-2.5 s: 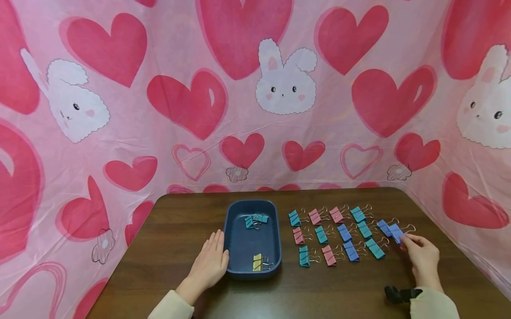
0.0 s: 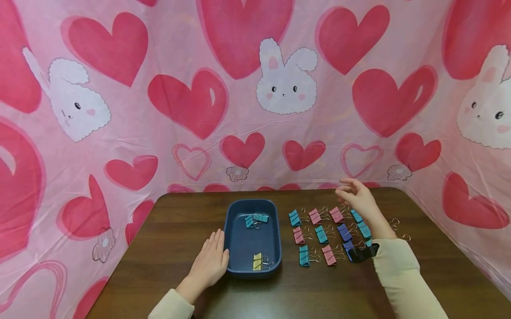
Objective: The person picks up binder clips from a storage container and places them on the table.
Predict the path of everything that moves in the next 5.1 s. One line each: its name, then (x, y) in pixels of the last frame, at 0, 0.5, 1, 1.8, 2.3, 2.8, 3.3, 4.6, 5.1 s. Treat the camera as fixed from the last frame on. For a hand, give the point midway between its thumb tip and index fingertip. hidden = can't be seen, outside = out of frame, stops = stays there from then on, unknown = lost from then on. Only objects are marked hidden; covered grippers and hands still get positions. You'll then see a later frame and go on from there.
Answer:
yellow binder clip: (258, 261) (258, 261) (258, 261) (258, 261) (258, 261) (258, 262) (256, 263) (262, 246) (272, 243)
right hand: (341, 187) (311, 194) (288, 211) (265, 243) (260, 254) (260, 261) (261, 259) (269, 239) (282, 236)

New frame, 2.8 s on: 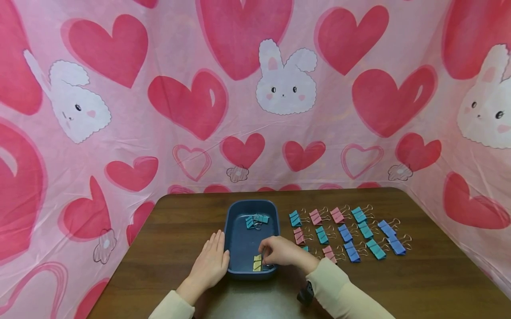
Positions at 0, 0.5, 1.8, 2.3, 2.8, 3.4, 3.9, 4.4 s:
yellow binder clip: (258, 263) (256, 263) (262, 247) (273, 244) (289, 248) (304, 264) (308, 275) (309, 279)
right hand: (261, 262) (261, 260) (270, 239) (282, 237) (299, 242) (313, 259) (317, 270) (317, 271)

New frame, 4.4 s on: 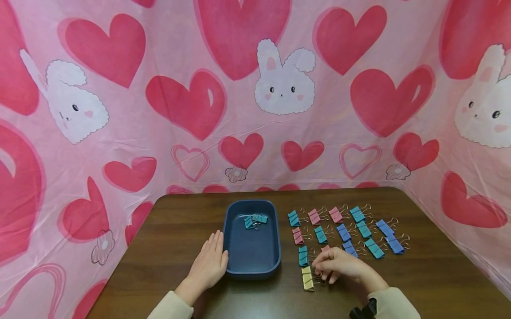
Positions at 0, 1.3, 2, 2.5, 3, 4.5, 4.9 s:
right hand: (316, 271) (297, 222) (264, 219) (254, 219) (250, 222) (251, 215) (255, 212)

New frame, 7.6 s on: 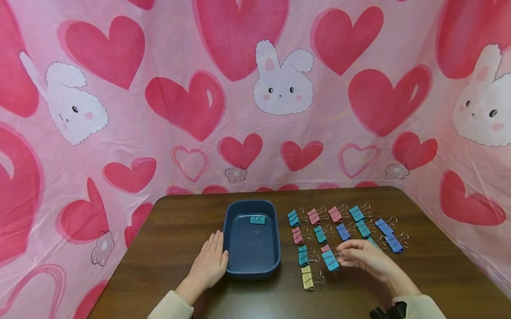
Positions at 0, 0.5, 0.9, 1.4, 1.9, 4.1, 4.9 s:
teal binder clip: (331, 261) (333, 275) stops
right hand: (341, 254) (344, 269) (344, 272) (347, 268) (349, 245) (256, 212) (252, 218)

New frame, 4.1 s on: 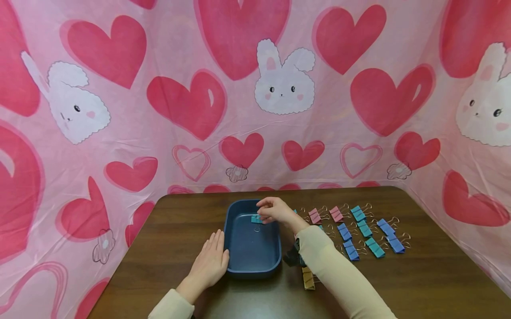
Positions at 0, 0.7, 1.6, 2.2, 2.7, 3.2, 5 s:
teal binder clip: (257, 219) (254, 219) (254, 232) (257, 223) (266, 221) (275, 219) (352, 255)
right hand: (257, 211) (252, 218) (254, 222) (257, 215) (265, 211) (276, 207) (361, 244)

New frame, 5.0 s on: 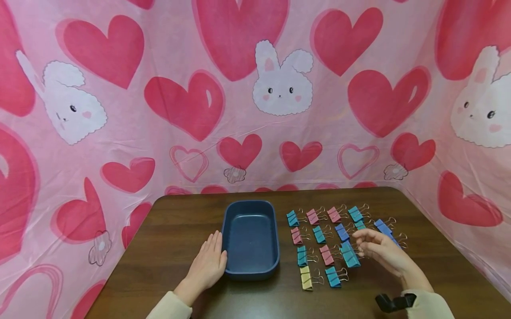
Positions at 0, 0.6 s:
teal binder clip: (350, 255) (356, 273)
right hand: (358, 244) (363, 259)

